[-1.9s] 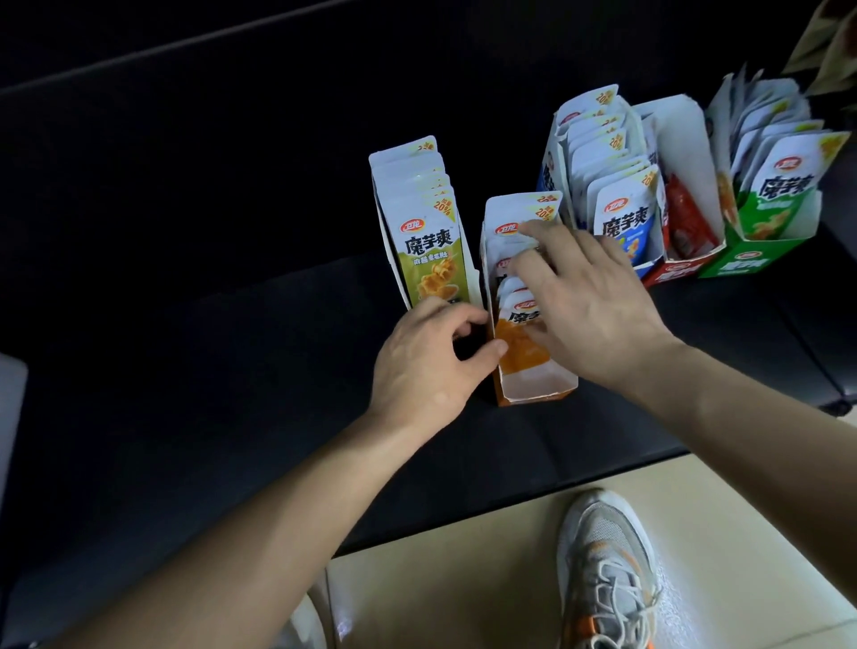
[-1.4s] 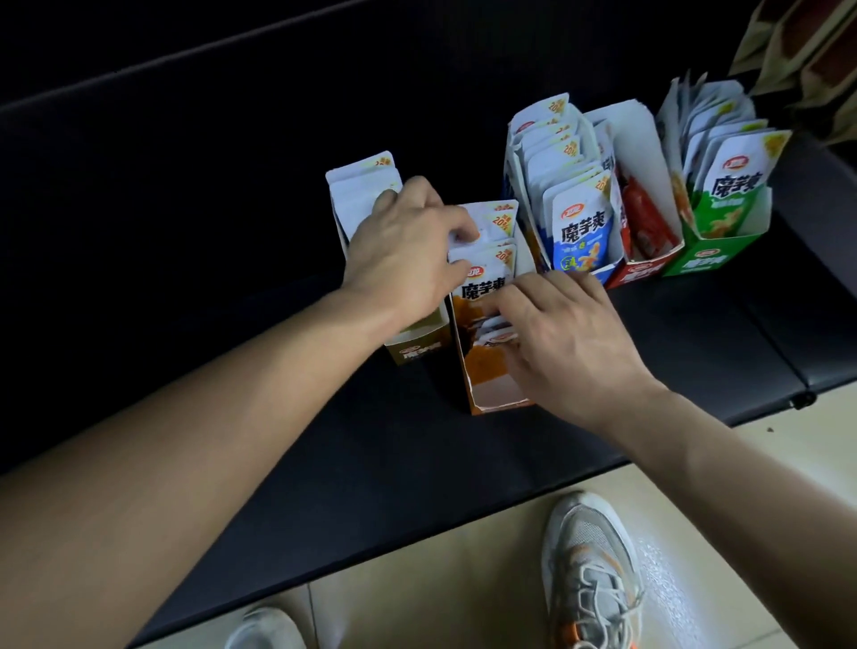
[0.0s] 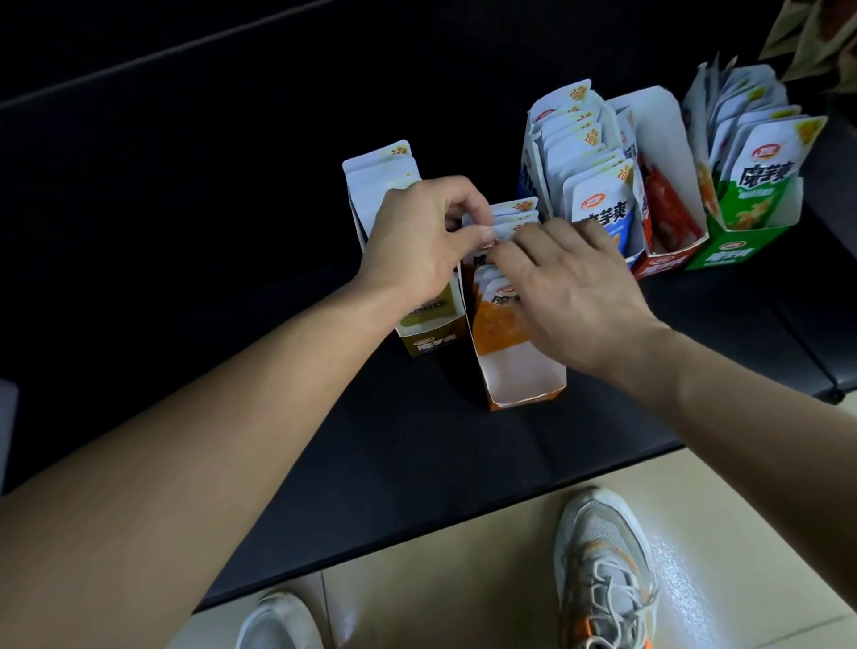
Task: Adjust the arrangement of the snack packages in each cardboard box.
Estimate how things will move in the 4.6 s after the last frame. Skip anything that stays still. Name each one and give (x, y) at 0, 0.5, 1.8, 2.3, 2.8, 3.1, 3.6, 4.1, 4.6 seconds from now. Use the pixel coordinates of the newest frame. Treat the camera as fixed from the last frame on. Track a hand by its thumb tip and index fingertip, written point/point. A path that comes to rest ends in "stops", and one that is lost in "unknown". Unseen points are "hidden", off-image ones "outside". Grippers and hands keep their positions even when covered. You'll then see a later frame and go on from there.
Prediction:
orange cardboard snack box: (516, 335) (516, 335) (517, 333) (516, 332) (515, 332) (515, 331) (514, 330) (496, 289) (471, 257)
bunch of orange snack packets: (505, 285) (498, 284) (504, 300) (507, 298) (503, 290) (503, 287) (505, 287) (491, 248) (461, 221)
left hand: (491, 228)/(489, 223) (445, 264)/(432, 226) (499, 336)/(471, 288) (500, 334)/(472, 284) (498, 337)/(471, 284) (498, 336)/(471, 283) (464, 309)/(451, 291) (391, 295)/(356, 250) (390, 294)/(359, 247)
right hand: (529, 287)/(510, 245) (511, 291)/(492, 183) (502, 303)/(486, 232) (503, 309)/(480, 251) (506, 293)/(492, 186) (501, 296)/(488, 183) (543, 319)/(557, 260) (533, 283)/(520, 227) (492, 258)/(488, 195)

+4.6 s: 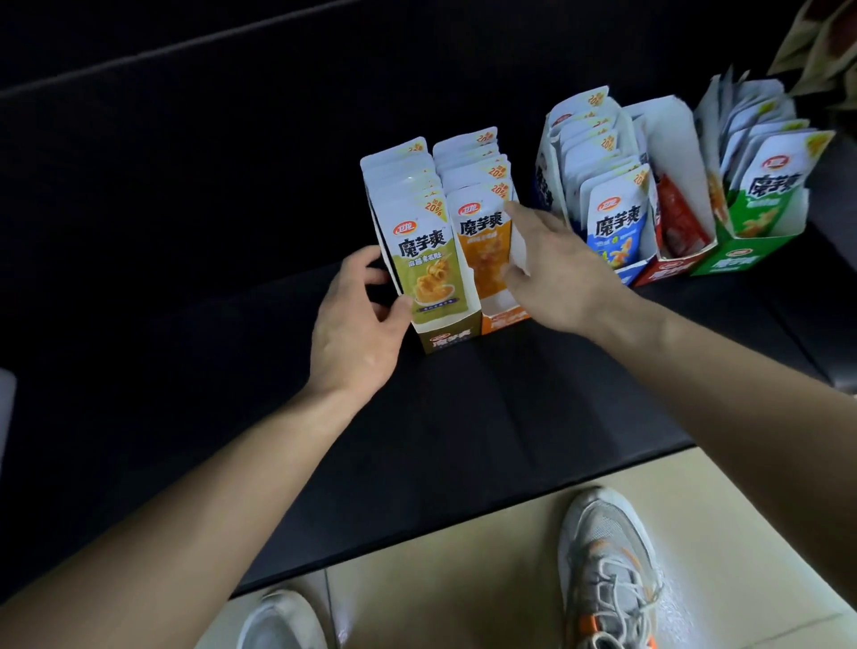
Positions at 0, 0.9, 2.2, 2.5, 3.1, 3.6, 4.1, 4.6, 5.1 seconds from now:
orange cardboard snack box: (489, 257) (514, 251) stops
bunch of orange snack packets: (479, 221) (521, 196) stops
blue cardboard snack box: (603, 211) (598, 279) (593, 276) (594, 276) (592, 270) stops
bunch of blue snack packets: (603, 186) (642, 253) (624, 264) (621, 263) (604, 259) (610, 258) (612, 260) (619, 257) (635, 248)
left hand: (407, 291)/(377, 244) (560, 335)/(541, 296) (568, 326)/(545, 296) (568, 328)/(547, 295) (569, 328)/(550, 292) (572, 328)/(549, 290) (572, 327)/(548, 288) (544, 269)/(543, 264) (578, 210)/(579, 168)
right hand: (509, 258)/(506, 196) (605, 303)/(633, 211) (585, 324)/(587, 252) (587, 321)/(576, 269) (597, 291)/(599, 222) (595, 305)/(598, 201) (590, 323)/(588, 233) (588, 326)/(582, 244) (588, 335)/(597, 258)

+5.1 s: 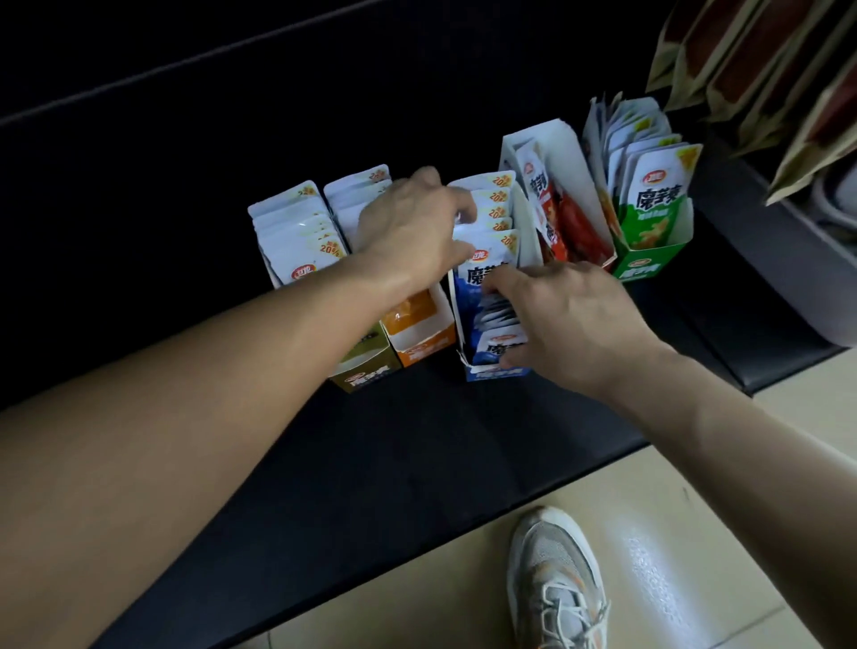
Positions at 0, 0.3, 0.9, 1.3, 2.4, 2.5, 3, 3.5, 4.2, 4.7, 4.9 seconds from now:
left hand: (475, 237)/(472, 196) (484, 245)/(469, 218) (469, 223)/(456, 192) (469, 210)/(457, 180) (442, 212)/(450, 186) (452, 211)/(454, 189) (473, 217)/(466, 192) (465, 201)/(466, 196) (482, 206)/(472, 199) (474, 219)/(467, 216) (469, 216)/(462, 209)
right hand: (493, 362)/(492, 286) (493, 361)/(488, 282) (489, 355)/(482, 281) (492, 320)/(476, 258) (495, 331)/(492, 242) (497, 340)/(494, 252) (496, 343)/(491, 258) (498, 343)/(495, 262) (496, 343)/(495, 262) (495, 347)/(495, 265) (495, 348)/(496, 269)

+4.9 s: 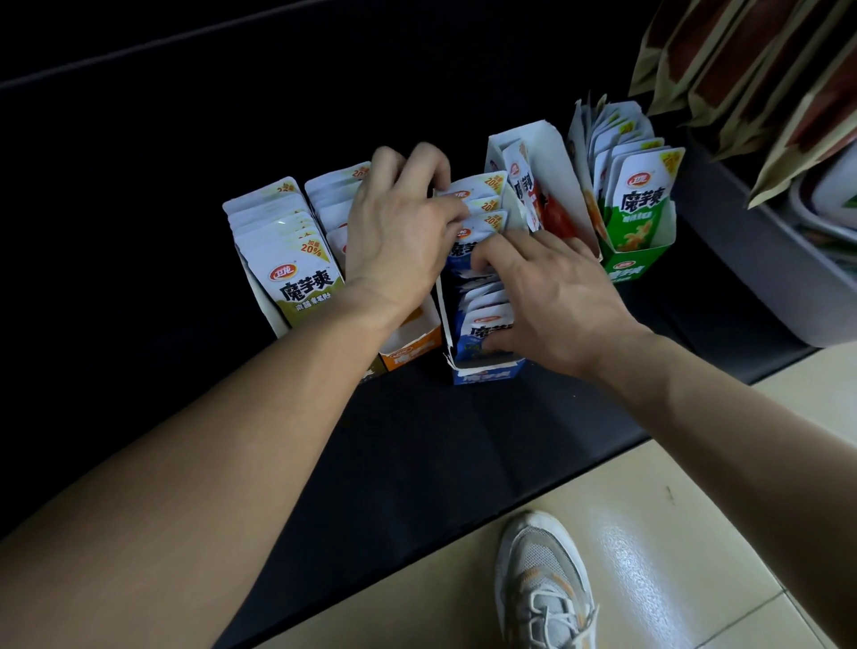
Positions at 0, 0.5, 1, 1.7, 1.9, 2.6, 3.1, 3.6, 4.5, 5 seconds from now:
bunch of blue snack packets: (482, 281) (481, 281) (481, 281) (479, 270) stops
left hand: (455, 216)/(448, 209) (459, 204)/(460, 188) (462, 205)/(459, 193) (463, 188)/(463, 181) (459, 192)/(463, 159) (456, 197)/(464, 179) (426, 185)/(441, 166) (466, 308)/(435, 260) stops
right hand: (483, 351)/(484, 270) (483, 351)/(484, 273) (484, 352)/(485, 274) (479, 335)/(467, 249) (479, 331)/(473, 252) (480, 306)/(473, 234) (464, 302)/(463, 147) (478, 296)/(466, 159) (480, 298)/(485, 188) (473, 302)/(480, 164)

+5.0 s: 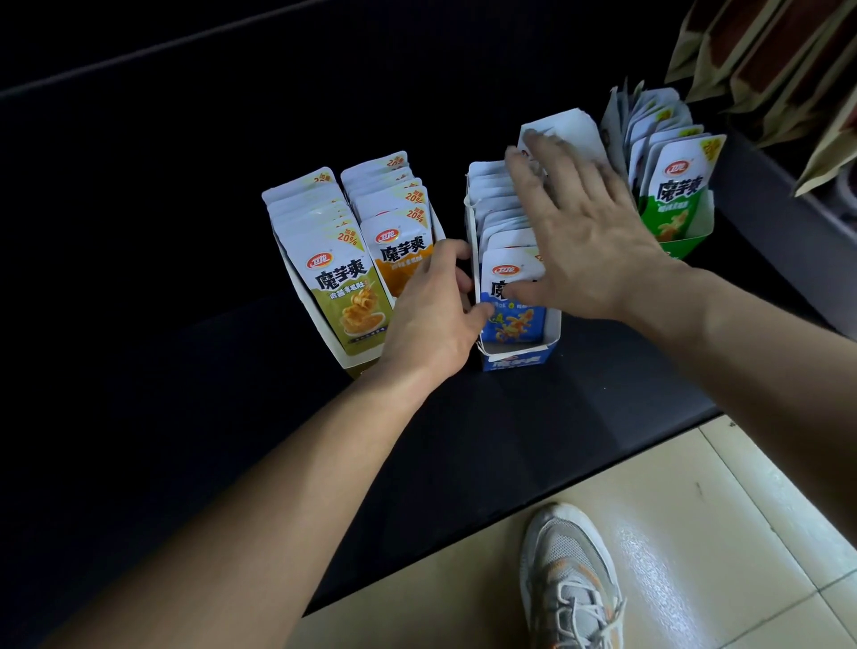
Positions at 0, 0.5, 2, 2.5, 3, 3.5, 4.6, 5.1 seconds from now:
blue cardboard snack box: (514, 284) (513, 284) (511, 271) (511, 270) (512, 270) (511, 268) (498, 232) (498, 232)
bunch of blue snack packets: (510, 260) (509, 259) (506, 239) (509, 243) (507, 246) (508, 244) (489, 209) (489, 209)
red cardboard snack box: (565, 141) (565, 141) (565, 141) (565, 141) (565, 141) (565, 141) (580, 200) (610, 250)
bunch of red snack packets: (577, 172) (577, 172) (577, 172) (577, 172) (577, 172) (577, 172) (588, 200) (641, 246)
left hand: (491, 302)/(471, 249) (490, 301)/(471, 252) (489, 276)/(468, 246) (488, 277)/(465, 240) (482, 282)/(467, 242) (468, 271)/(454, 242) (449, 300)/(434, 270) (567, 287)/(541, 277)
right hand: (504, 291)/(515, 152) (497, 293)/(506, 153) (500, 272)/(535, 161) (513, 258)/(544, 163) (507, 224)/(523, 127) (514, 306)/(551, 229) (551, 320)/(570, 271) (596, 359)/(570, 334)

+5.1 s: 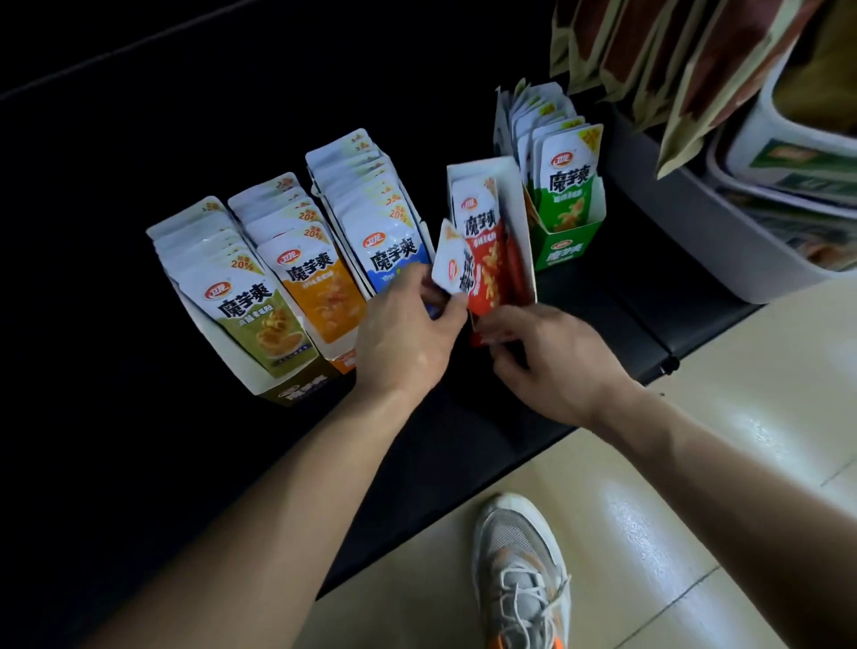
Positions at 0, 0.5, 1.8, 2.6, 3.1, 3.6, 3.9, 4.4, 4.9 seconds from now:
red cardboard snack box: (493, 249) (492, 276) (499, 280) (500, 276) (501, 273) (501, 273) (507, 273) stops
bunch of red snack packets: (475, 252) (481, 275) (507, 270) (514, 285) (516, 291) (503, 280) stops
left hand: (465, 287)/(443, 280) (473, 276)/(442, 251) (493, 274)/(486, 272) (476, 251)/(478, 250) (497, 304)/(470, 285) (495, 306)/(474, 292) stops
right hand: (499, 354)/(477, 332) (524, 313)/(538, 294) (514, 258)/(556, 171) (519, 285)/(503, 203) (530, 283)/(526, 269) (507, 283)/(465, 201) (513, 280)/(476, 207) (526, 299)/(508, 270) (519, 274)/(482, 198)

